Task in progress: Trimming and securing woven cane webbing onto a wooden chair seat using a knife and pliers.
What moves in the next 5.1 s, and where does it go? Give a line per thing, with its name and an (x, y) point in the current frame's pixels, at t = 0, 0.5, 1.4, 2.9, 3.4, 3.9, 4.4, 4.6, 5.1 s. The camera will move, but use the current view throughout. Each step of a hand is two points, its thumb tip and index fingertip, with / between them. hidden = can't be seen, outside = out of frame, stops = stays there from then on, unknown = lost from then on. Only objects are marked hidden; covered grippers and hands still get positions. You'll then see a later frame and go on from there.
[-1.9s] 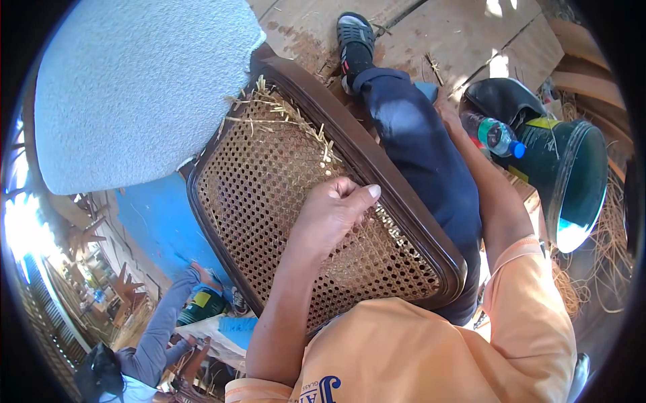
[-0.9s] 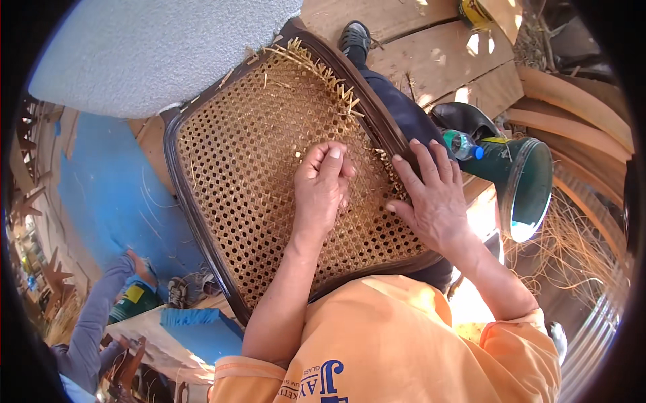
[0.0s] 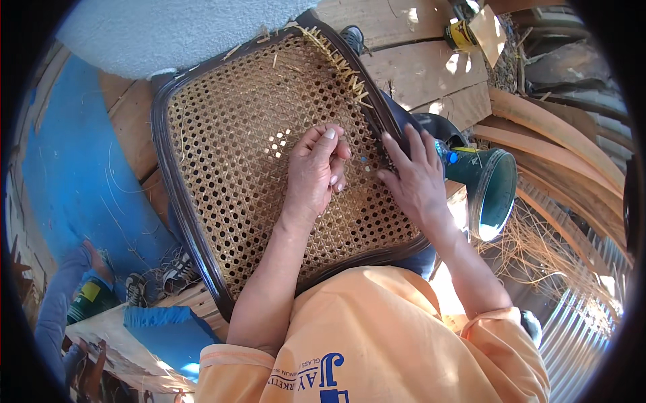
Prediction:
left hand: (330, 130)/(340, 130) (327, 125)/(339, 126) (327, 121)/(341, 124) (197, 223)/(193, 206) (180, 227)/(179, 213) (270, 221)/(274, 213) (389, 204)/(370, 183) (395, 208)/(377, 181) (364, 214)/(364, 197)
right hand: (385, 171)/(390, 134) (404, 131)/(413, 120) (392, 114)/(401, 95) (386, 207)/(398, 169) (406, 242)/(422, 209) (436, 210)/(439, 193) (391, 240)/(384, 228) (378, 226)/(373, 210) (411, 209)/(409, 195)

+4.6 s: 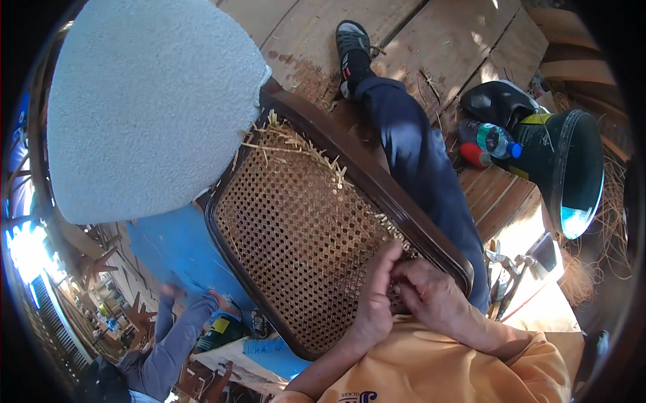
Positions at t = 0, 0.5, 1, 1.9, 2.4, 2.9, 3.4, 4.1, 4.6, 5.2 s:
left hand: (381, 297)/(397, 242) (398, 269)/(393, 255) (424, 244)/(419, 231) (292, 132)/(289, 164) (293, 145)/(302, 155) (307, 125)/(289, 153) (289, 134)/(277, 135) (278, 131)/(267, 142) (293, 130)/(281, 139) (310, 119)/(303, 123)
right hand: (404, 286)/(396, 272) (437, 266)/(434, 250) (431, 218)/(426, 204) (414, 149)/(409, 134) (308, 148)/(308, 132) (304, 179)/(311, 148) (296, 169)/(308, 155) (290, 182)/(292, 168) (320, 135)/(331, 133) (347, 131)/(344, 138)

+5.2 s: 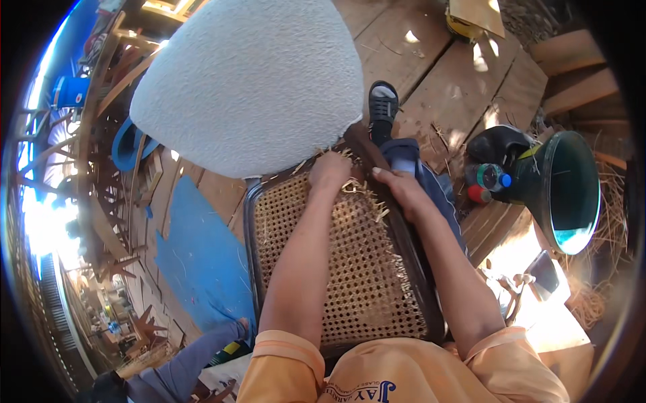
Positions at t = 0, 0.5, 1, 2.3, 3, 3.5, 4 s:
wooden chair with woven cane panel and pale cushion: (303, 217) (279, 258) (280, 256) (283, 258) (285, 252) stops
black-handled knife: hidden hidden hidden (486, 292) (399, 246) (357, 236) (352, 227)
left hand: (344, 161)/(338, 165) (322, 234)/(314, 236) (320, 233)/(313, 232) (326, 236)/(317, 239) (330, 227)/(322, 233) (331, 229)/(328, 233) (331, 229)/(328, 235)
right hand: (372, 169)/(370, 176) (336, 263)/(343, 264) (505, 246)/(500, 241) (473, 314)/(474, 314) (406, 248)/(404, 248) (364, 244)/(361, 232) (361, 225)/(361, 222)

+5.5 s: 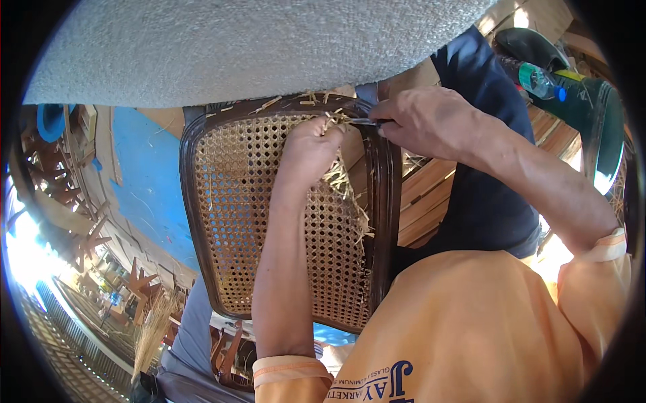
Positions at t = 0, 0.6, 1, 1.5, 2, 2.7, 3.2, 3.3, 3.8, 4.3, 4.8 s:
black-handled knife: (371, 122) (361, 121) (362, 124) (359, 129) (404, 120) (370, 123) (366, 119) (364, 119) (366, 120) (377, 102) (355, 118)
left hand: (339, 128)/(337, 133) (344, 130)/(340, 133) (339, 130)/(336, 132) (338, 130)/(335, 133) (343, 129)/(331, 110) (334, 133)/(316, 133) (341, 131)/(333, 139) (341, 133)/(333, 138) (341, 132)/(329, 136) (342, 115)/(325, 141) (329, 127)/(331, 138)
right hand: (388, 128)/(380, 115) (392, 141)/(383, 130) (392, 144)/(376, 120) (395, 157)/(371, 125) (419, 143)/(410, 109) (389, 136)/(392, 127) (388, 123)/(388, 116) (391, 116)/(390, 110) (383, 129)/(383, 122) (394, 123)/(386, 89) (379, 137)/(369, 113)

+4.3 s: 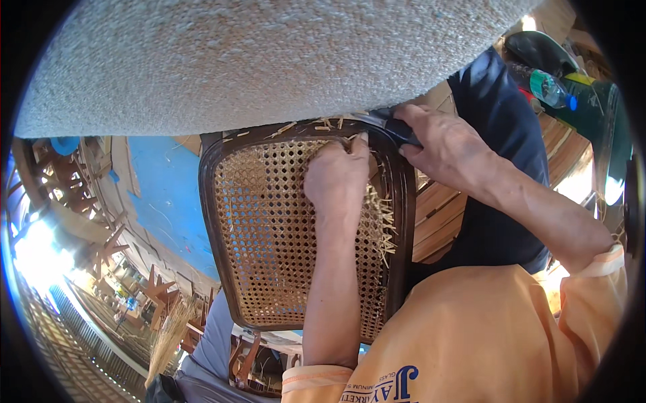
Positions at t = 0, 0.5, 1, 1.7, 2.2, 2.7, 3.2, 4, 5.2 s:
black-handled knife: (390, 125) (368, 141) (351, 142) (364, 137) (361, 140) (358, 142) (362, 145) (363, 143) (361, 134)
left hand: (356, 137)/(341, 162) (343, 149)/(346, 159) (350, 148)/(353, 159) (344, 151)/(351, 161) (349, 149)/(352, 161) (357, 152)/(358, 163) (358, 156)/(359, 169) (347, 155)/(355, 166) (347, 151)/(358, 160)
right hand: (406, 145)/(398, 111) (392, 161)/(381, 136) (383, 177)/(370, 148) (372, 148)/(366, 141) (385, 157)/(382, 153) (370, 160)/(364, 139) (376, 150)/(368, 134) (377, 158)/(367, 136) (370, 151)/(365, 135)

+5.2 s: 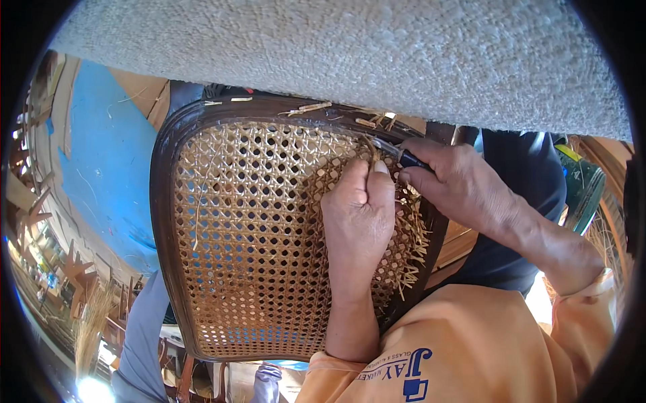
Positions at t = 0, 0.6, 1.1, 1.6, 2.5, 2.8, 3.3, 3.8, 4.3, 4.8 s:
black-handled knife: (402, 155) (407, 160) (394, 155) (391, 170) (379, 151) (380, 149) (380, 145) (388, 149) (381, 148) (369, 140)
left hand: (378, 169)/(383, 182) (374, 169)/(386, 187) (343, 176)/(352, 186) (360, 133)/(348, 166) (345, 153)/(351, 167) (350, 148)/(358, 163) (344, 154)/(352, 162) (346, 152)/(352, 165) (339, 149)/(350, 166) (342, 141)/(345, 158)
right hand: (409, 178)/(404, 157) (418, 182)/(408, 153) (415, 178)/(400, 134) (412, 203)/(407, 163) (415, 202)/(399, 149) (410, 191)/(395, 146) (396, 161)/(380, 136) (399, 156)/(383, 140) (388, 158)/(376, 144) (374, 157)/(380, 150)

